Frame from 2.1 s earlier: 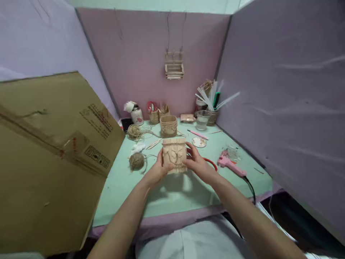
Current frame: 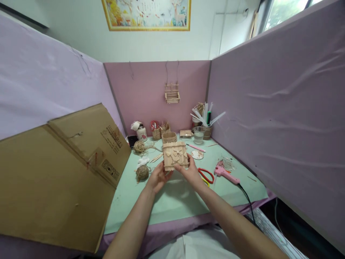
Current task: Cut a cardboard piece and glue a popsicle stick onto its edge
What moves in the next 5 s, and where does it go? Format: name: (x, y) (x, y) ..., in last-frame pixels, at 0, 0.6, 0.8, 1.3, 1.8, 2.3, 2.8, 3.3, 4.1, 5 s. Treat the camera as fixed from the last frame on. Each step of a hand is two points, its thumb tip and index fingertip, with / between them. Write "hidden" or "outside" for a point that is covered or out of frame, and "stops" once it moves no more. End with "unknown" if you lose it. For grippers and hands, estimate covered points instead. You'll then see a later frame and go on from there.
decorated woven craft basket: (175, 156) (176, 161) (179, 160) (181, 159) (172, 163) (170, 161) (169, 162) (169, 160) (176, 160) (173, 161)
red and yellow scissors: (203, 175) (203, 175) (203, 175) (203, 175) (203, 175) (194, 172) (193, 172) (199, 174) stops
left hand: (163, 162)/(167, 160) (166, 166)/(168, 161) (167, 167)/(168, 161) (165, 166)/(169, 158) (172, 170)/(171, 161) (166, 169)/(169, 159) (165, 170)/(169, 162) (175, 170)/(156, 153) (175, 173)/(161, 152) (167, 170)/(166, 167)
right hand: (175, 164)/(184, 152) (179, 169)/(185, 154) (183, 168)/(186, 156) (182, 168)/(189, 154) (180, 176)/(187, 156) (191, 166)/(193, 167) (188, 167)/(189, 164) (172, 173)/(179, 150) (177, 170)/(180, 152) (179, 163)/(177, 163)

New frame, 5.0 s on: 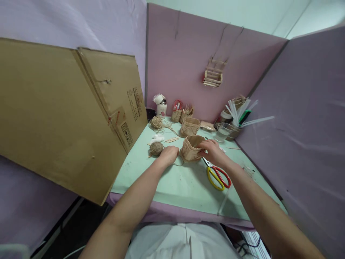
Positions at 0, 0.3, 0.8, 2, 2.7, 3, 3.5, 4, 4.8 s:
decorated woven craft basket: (193, 148) (203, 140) (224, 124) (226, 132) (243, 143) (250, 140) (250, 140) (250, 140) hidden
decorated woven craft basket: (190, 127) (190, 127) (190, 127) (190, 127) (190, 127) (190, 127) (190, 126) (196, 121) (209, 117)
left hand: (182, 154)/(180, 151) (181, 154)/(179, 151) (178, 146)/(179, 150) (182, 148)/(182, 150) (182, 148)/(182, 150) (183, 148)/(183, 150) (183, 149)/(183, 151) (184, 150)/(184, 152) (184, 153)/(184, 154)
right hand: (199, 153)/(196, 151) (209, 142)/(209, 139) (224, 125)/(226, 124) (225, 131)/(226, 128) (245, 135)/(247, 132) (249, 124)/(245, 122) (196, 125)/(195, 120) (200, 124)/(201, 120) (211, 117)/(213, 114)

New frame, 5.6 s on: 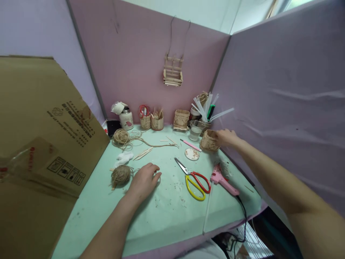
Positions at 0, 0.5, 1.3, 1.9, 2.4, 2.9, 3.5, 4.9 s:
decorated woven craft basket: (210, 141) (209, 134) (166, 121) (165, 125) (166, 127) (167, 128) (167, 128) (162, 128)
left hand: (159, 172)/(160, 172) (159, 172)/(159, 171) (158, 176)/(159, 174) (159, 177)/(160, 175) (159, 178)/(160, 176) (160, 180)/(161, 179) (161, 182)/(161, 179) (161, 183)/(161, 181)
right hand: (214, 139)/(215, 136) (215, 135)/(214, 135) (168, 121)/(169, 117) (166, 126)/(167, 122) (168, 130)/(169, 123) (162, 149)/(162, 146) (166, 144)/(168, 141) (163, 130)/(164, 126)

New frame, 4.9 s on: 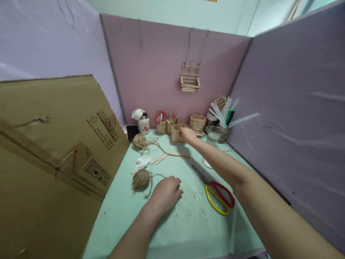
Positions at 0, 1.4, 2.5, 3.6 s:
pink hot glue gun: (240, 188) (240, 188) (254, 190) (272, 192)
left hand: (181, 190)/(180, 187) (180, 189)/(181, 186) (183, 186)/(182, 182) (147, 181)/(138, 162)
right hand: (179, 135)/(180, 131) (193, 137)/(194, 134) (255, 192)/(255, 190) (224, 198)/(223, 195)

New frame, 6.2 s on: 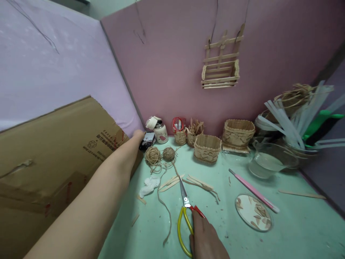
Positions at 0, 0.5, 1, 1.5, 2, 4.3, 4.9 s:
red and yellow scissors: (188, 207) (188, 207) (189, 207) (188, 215) (188, 218) (189, 221) outside
large brown cardboard sheet: (49, 169) (49, 169) (49, 169) (49, 169) (49, 169) outside (79, 205)
right hand: (201, 235)/(190, 210) (201, 234)/(189, 213) (202, 235)/(191, 213) (198, 238)/(192, 216) (196, 241)/(195, 223) (195, 235)/(199, 226) outside

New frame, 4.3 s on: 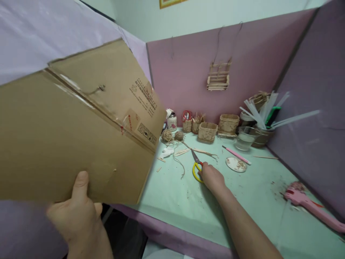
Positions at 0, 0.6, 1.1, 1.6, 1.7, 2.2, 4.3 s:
red and yellow scissors: (198, 164) (222, 188) (239, 214) (245, 231) (248, 235) (237, 224) (231, 228)
large brown cardboard sheet: (89, 129) (142, 138) (158, 147) (156, 152) (155, 151) (159, 151) hidden
left hand: (91, 170)/(81, 172) (119, 157)/(114, 151) (132, 157)/(128, 150) (134, 155)/(133, 149) (133, 154)/(132, 149) (137, 150)/(138, 147) unknown
right hand: (201, 172)/(204, 169) (219, 192)/(220, 190) (250, 233)/(233, 218) outside/(234, 239) outside/(237, 246) outside/(228, 234) (227, 231)/(233, 258)

